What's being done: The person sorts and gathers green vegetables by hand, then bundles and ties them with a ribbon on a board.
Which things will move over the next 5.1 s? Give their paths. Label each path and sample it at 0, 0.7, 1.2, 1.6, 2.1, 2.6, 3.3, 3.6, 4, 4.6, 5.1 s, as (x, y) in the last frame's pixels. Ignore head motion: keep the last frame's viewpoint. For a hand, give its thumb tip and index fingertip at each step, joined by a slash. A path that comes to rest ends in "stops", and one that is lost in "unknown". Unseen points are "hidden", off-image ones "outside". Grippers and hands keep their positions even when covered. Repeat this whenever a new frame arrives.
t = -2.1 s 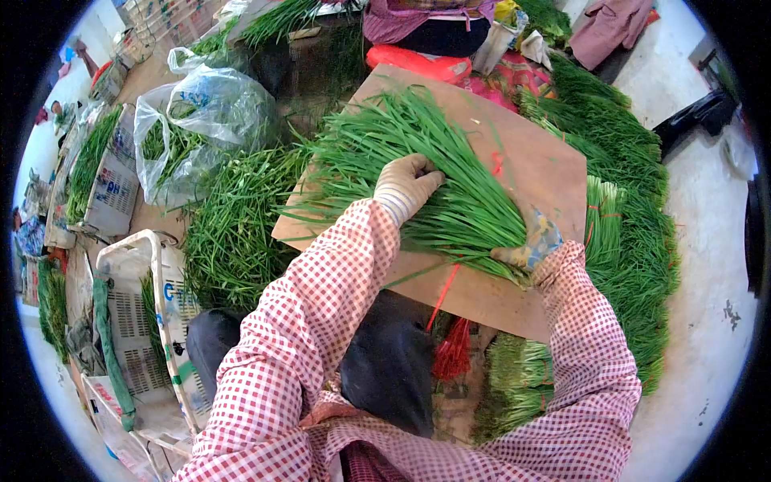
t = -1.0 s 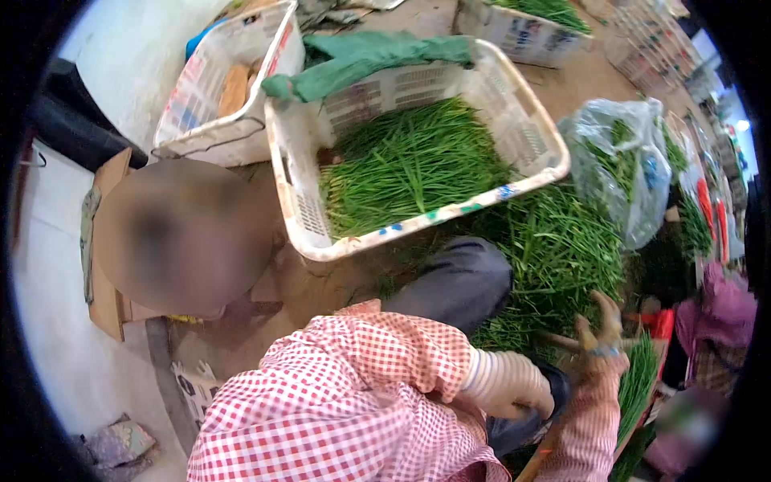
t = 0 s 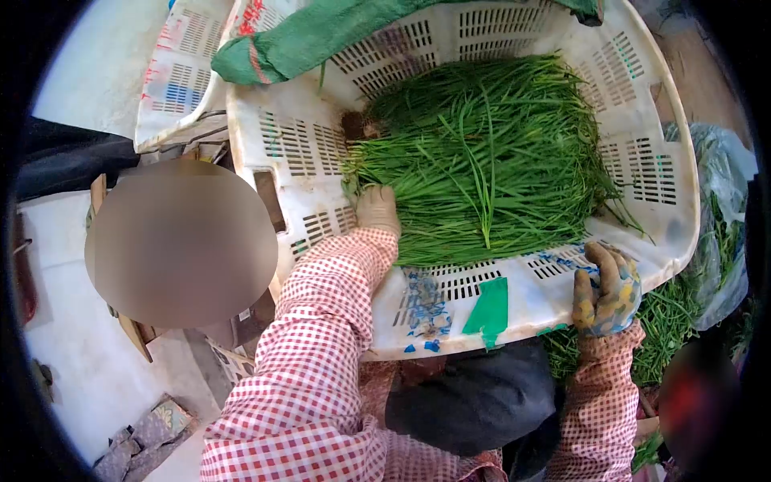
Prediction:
white plastic crate with green cloth on rim: (460, 175) (447, 153) (464, 172) (436, 187) stops
handful of green chives: hidden hidden hidden hidden (426, 186) (418, 201) (462, 141) (505, 115) (654, 141) (609, 416) (541, 371)
brown clump of soil and roots: hidden hidden hidden hidden hidden hidden (415, 160) (443, 111) (566, 77) (610, 362) (578, 350)
left hand: (383, 211)/(383, 194) (386, 219)/(385, 188) (397, 224)/(392, 189) (395, 210)/(390, 189) (369, 201)/(385, 193) (426, 214)/(427, 218) (401, 124)/(422, 141) (444, 109)/(473, 104) (585, 108)/(613, 78) (568, 414)/(600, 392) (544, 374)/(560, 358)
right hand: (585, 273)/(596, 246) (586, 269)/(595, 242) (582, 272)/(589, 242) (498, 233)/(492, 218) (482, 170)/(464, 153) (411, 225)/(389, 160) (475, 162)/(463, 117) (504, 136)/(505, 80) (629, 126)/(652, 76) (593, 403)/(629, 403) (525, 373)/(558, 351)

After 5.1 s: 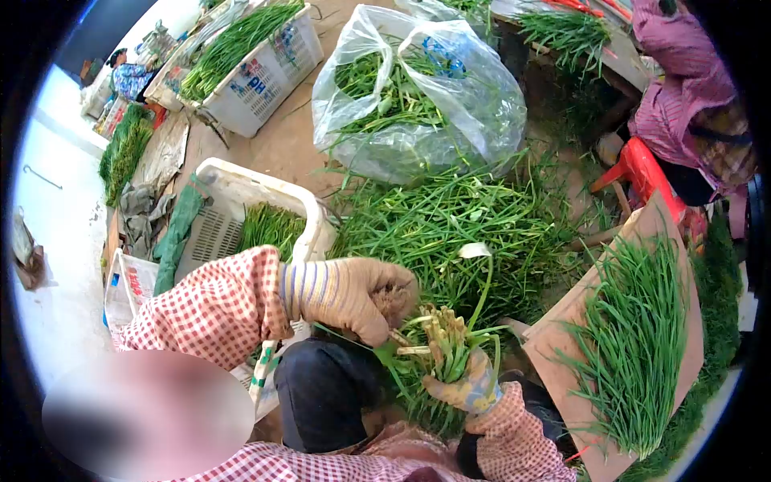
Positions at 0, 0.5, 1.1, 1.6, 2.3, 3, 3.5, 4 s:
handful of green chives: (440, 361) (463, 350) (477, 359) (442, 471) (417, 410) (585, 467) (312, 462) (378, 478)
brown clump of soil and roots: (394, 295) (371, 19) (420, 88) hidden hidden hidden hidden hidden
left hand: (383, 349)/(396, 323) (351, 64)/(367, 49) (411, 257)/(401, 243) (405, 445)/(446, 466) (418, 481)/(434, 432) outside/(417, 469) outside/(364, 463) outside
right hand: (423, 379)/(432, 328) (455, 361)/(461, 320) (473, 358)/(468, 332) (432, 474)/(432, 443) outside/(470, 434) (548, 468)/(508, 437) outside/(391, 463) (469, 394)/(457, 385)

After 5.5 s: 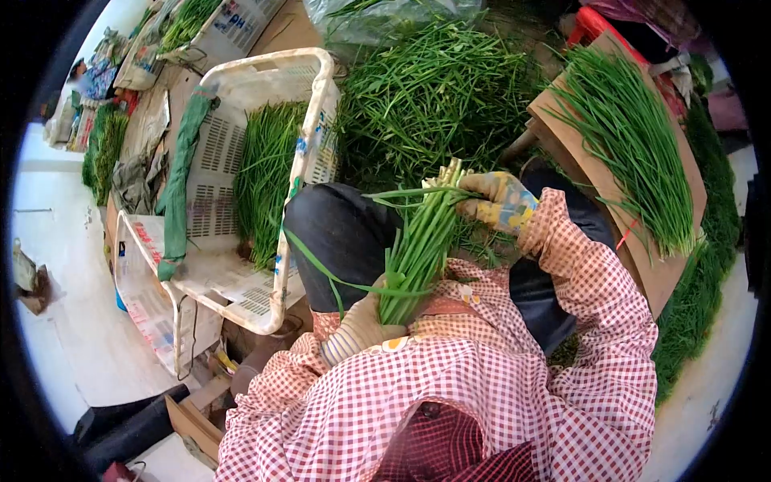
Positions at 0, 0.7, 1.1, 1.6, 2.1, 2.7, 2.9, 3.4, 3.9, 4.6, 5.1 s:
handful of green chives: (419, 247) (430, 282) (422, 263) (410, 255) (407, 253) (398, 247) (399, 250) (389, 248) (381, 241) (385, 242) (389, 241)
left hand: (410, 331)/(395, 275) (407, 333)/(414, 285) (384, 343)/(397, 295) (378, 328)/(383, 274) (379, 331)/(394, 294) (377, 327)/(382, 278) (378, 331)/(380, 281) (373, 325)/(376, 276) (374, 320)/(367, 272) (361, 317)/(377, 285) (359, 315)/(378, 279)
right hand: (460, 213)/(452, 198) (430, 261)/(420, 250) (460, 146)/(456, 147) (458, 163)/(446, 156) (494, 134)/(483, 133) (441, 188)/(440, 181) (445, 182)/(457, 182) (532, 127)/(523, 122) (436, 231)/(425, 224) (467, 191)/(450, 169) (460, 218)/(445, 203)

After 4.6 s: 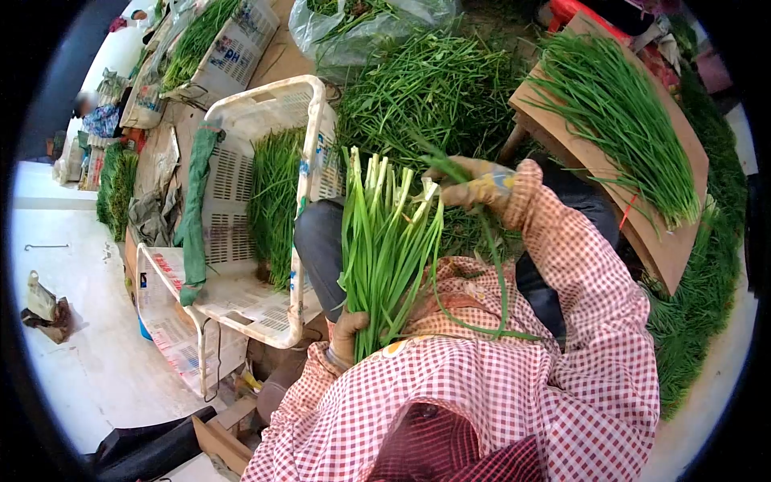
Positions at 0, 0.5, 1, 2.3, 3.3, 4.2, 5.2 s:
handful of green chives: (385, 247) (390, 246) (392, 252) (393, 247) (401, 251) (386, 246) (388, 253)
left hand: (369, 318)/(383, 289) (367, 317)/(384, 283) (368, 315)/(387, 284) (392, 321)/(373, 276) (381, 328)/(380, 277) (357, 318)/(371, 282) (366, 324)/(382, 286)
right hand: (452, 189)/(438, 171) (450, 215)/(437, 204) (452, 232)/(439, 221) (422, 213)/(436, 195) (485, 116)/(485, 120) (501, 65)/(495, 65) (462, 125)/(461, 116)

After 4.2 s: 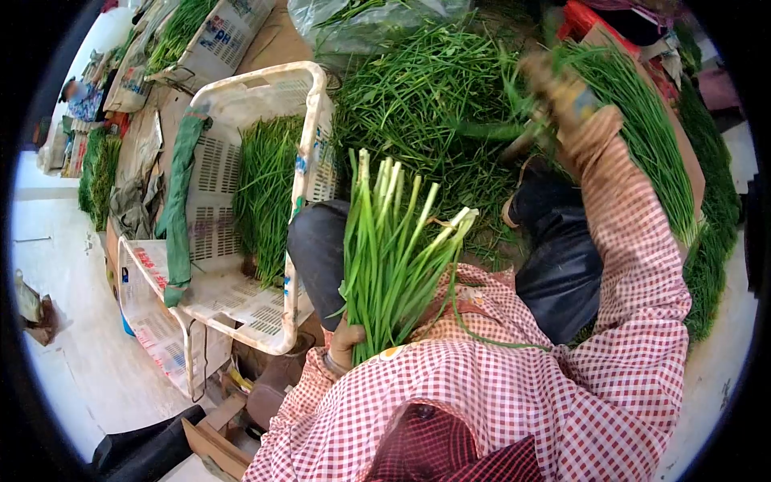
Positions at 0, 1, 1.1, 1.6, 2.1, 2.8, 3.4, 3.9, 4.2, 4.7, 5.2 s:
handful of green chives: (392, 255) (396, 265) (381, 265) (381, 255) (384, 263) (368, 264) (381, 250) (454, 272) (441, 296) (460, 283) (523, 184)
left hand: (362, 333)/(374, 292) (375, 341)/(387, 298) (361, 342)/(376, 301) (367, 340)/(384, 302) (381, 333)/(385, 297) (358, 337)/(372, 299) (388, 348)/(371, 290) (424, 354)/(424, 293) (433, 276)/(434, 231) (469, 222)/(462, 224) (350, 184)/(341, 165)
right hand: (532, 76)/(522, 74) (481, 133)/(481, 124) (474, 130)/(473, 107) (435, 225)/(434, 203) (441, 220)/(433, 211) (485, 61)/(491, 52) (450, 209)/(405, 170) (513, 218)/(485, 165) (515, 219)/(497, 173) (519, 212)/(506, 195) (677, 127)/(657, 132)

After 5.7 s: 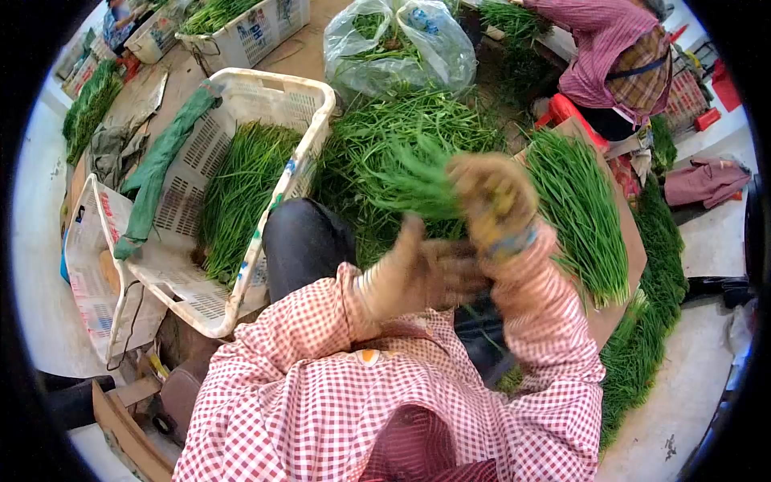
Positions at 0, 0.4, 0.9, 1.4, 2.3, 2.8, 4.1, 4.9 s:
handful of green chives: (434, 181) (372, 160) (378, 123) (603, 136) (375, 179) (374, 177) (312, 152) (318, 151)
left hand: (410, 226)/(475, 249) (395, 209)/(411, 194) (432, 189)/(430, 166) (588, 189)/(586, 173) (392, 171)/(396, 157) (402, 176)/(403, 173) (325, 145)/(323, 127) (348, 157)/(351, 149)
right hand: (469, 193)/(473, 166) (380, 327)/(359, 318) (457, 274)/(459, 227) (584, 169)/(602, 140) (446, 187)/(436, 173) (419, 253)/(421, 251) (405, 242)/(420, 182) (403, 227)/(407, 218)

